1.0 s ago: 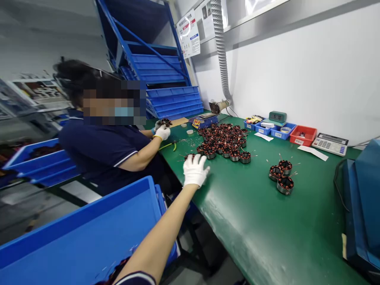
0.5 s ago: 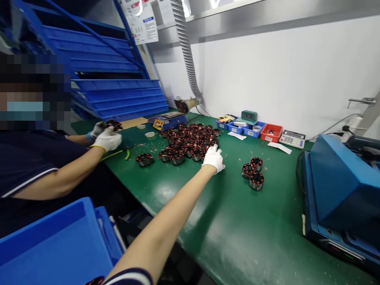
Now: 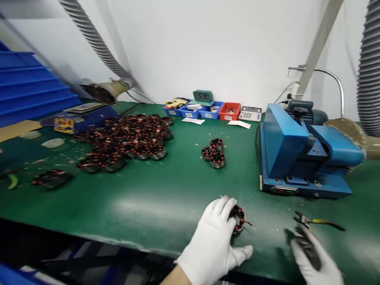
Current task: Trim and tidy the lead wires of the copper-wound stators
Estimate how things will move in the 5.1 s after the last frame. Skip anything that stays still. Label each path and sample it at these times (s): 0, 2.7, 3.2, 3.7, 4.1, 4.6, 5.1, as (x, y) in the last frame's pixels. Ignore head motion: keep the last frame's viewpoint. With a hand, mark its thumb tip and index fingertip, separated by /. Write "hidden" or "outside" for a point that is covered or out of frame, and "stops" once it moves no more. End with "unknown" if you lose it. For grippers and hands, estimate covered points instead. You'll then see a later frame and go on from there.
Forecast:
copper-wound stator: (234, 219) hidden outside (265, 272) (236, 229) (239, 234) (236, 234)
right hand: (286, 239)/(288, 224) (370, 251)/(354, 257) (288, 274)/(294, 281) (349, 248)/(346, 264) (272, 245)/(267, 232) (284, 219)/(277, 211) (261, 239)/(254, 225)

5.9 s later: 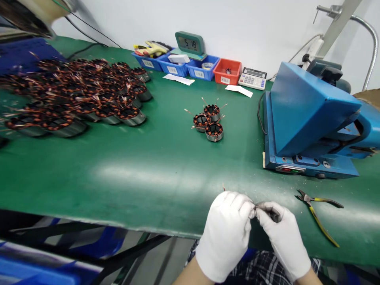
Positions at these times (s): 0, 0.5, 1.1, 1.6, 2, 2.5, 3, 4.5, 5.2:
left hand: (246, 213)/(254, 213) (248, 215)/(254, 216) (244, 218)/(254, 221) (243, 219)/(253, 221) (250, 214)/(246, 222) (245, 218)/(254, 220) (243, 213)/(254, 211) (245, 215)/(253, 218) (243, 219)/(254, 221)
right hand: (256, 210)/(254, 216) (258, 207)/(257, 217) (254, 213)/(261, 231) (256, 216)/(257, 229) unknown

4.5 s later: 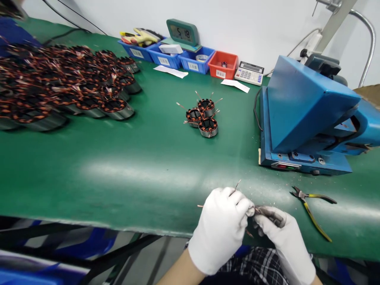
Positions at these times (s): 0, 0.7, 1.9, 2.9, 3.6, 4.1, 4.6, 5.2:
copper-wound stator: (233, 210) (233, 210) (234, 212) (235, 210) (248, 211) stops
left hand: (239, 213)/(247, 216) (236, 217)/(248, 219) (239, 219)/(250, 219) (241, 216)/(247, 220) (253, 218)/(259, 221) (257, 216)/(262, 219) (255, 220)/(264, 224) (256, 222)/(263, 225)
right hand: (253, 214)/(252, 214) (256, 210)/(254, 221) (260, 225)/(262, 242) (265, 215)/(252, 213) (265, 219)/(266, 225) (274, 222)/(269, 209) (277, 224)/(284, 240) (270, 232)/(273, 238)

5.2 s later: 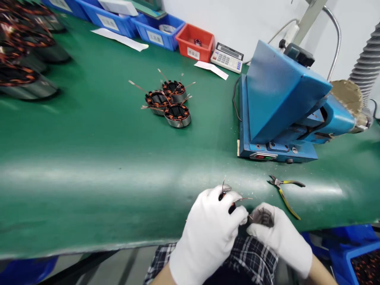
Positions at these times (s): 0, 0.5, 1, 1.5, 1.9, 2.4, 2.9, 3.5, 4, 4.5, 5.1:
copper-wound stator: (225, 207) (226, 207) (226, 207) (225, 207) (226, 208) (226, 210) (226, 211) (227, 218) (229, 219) (229, 218) (228, 212)
yellow-handled wire cutters: (278, 184) (278, 184) (278, 184) (278, 184) (280, 188) (258, 229) (263, 228) (272, 242) (287, 231) (261, 232) (282, 220)
left hand: (233, 217)/(241, 218) (232, 218)/(241, 219) (232, 217)/(242, 221) (231, 215)/(242, 217) (235, 215)/(243, 217) (235, 215)/(246, 216) (235, 214)/(246, 216) (236, 219)/(246, 221) (240, 219)/(247, 225) (239, 219)/(250, 219) (240, 224)/(249, 229)
right hand: (247, 224)/(250, 229) (249, 223)/(248, 221) (246, 224)/(250, 233) (253, 218)/(251, 243) (274, 193)/(288, 182) (251, 249)/(243, 234) (258, 233)/(251, 227) (265, 255)/(255, 245) (283, 253)/(264, 246) (257, 242)/(250, 230) (272, 228)/(265, 220)

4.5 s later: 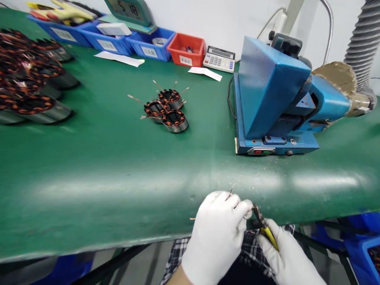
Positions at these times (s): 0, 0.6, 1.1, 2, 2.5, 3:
copper-wound stator: (229, 212) (227, 206) (231, 213) (234, 210) (213, 219) (212, 214)
yellow-handled wire cutters: (262, 224) (284, 212) (281, 235) (281, 210) (282, 241) (249, 226)
left hand: (239, 213)/(251, 212) (239, 217)/(249, 221) (239, 218)/(252, 218) (244, 211)/(252, 211) (240, 231)/(240, 218) (225, 219)/(232, 219)
right hand: (259, 234)/(253, 223) (274, 220)/(269, 213) (270, 248)/(256, 232) (277, 223)/(266, 215) (267, 257)/(256, 232) (245, 240)/(247, 228)

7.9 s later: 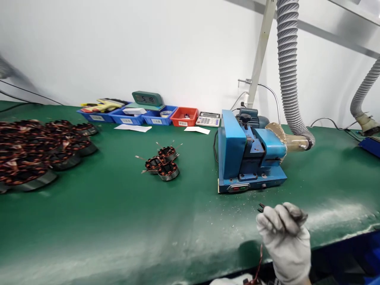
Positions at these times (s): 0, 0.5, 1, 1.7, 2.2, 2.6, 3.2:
copper-wound stator: hidden (244, 270) (218, 261) (204, 250) (204, 247) stops
right hand: (298, 218)/(287, 229) (240, 255)/(247, 262) (262, 222)/(259, 232) (216, 229)/(217, 224) (229, 246)/(225, 233) (222, 240)/(220, 235) (226, 243)/(219, 231)

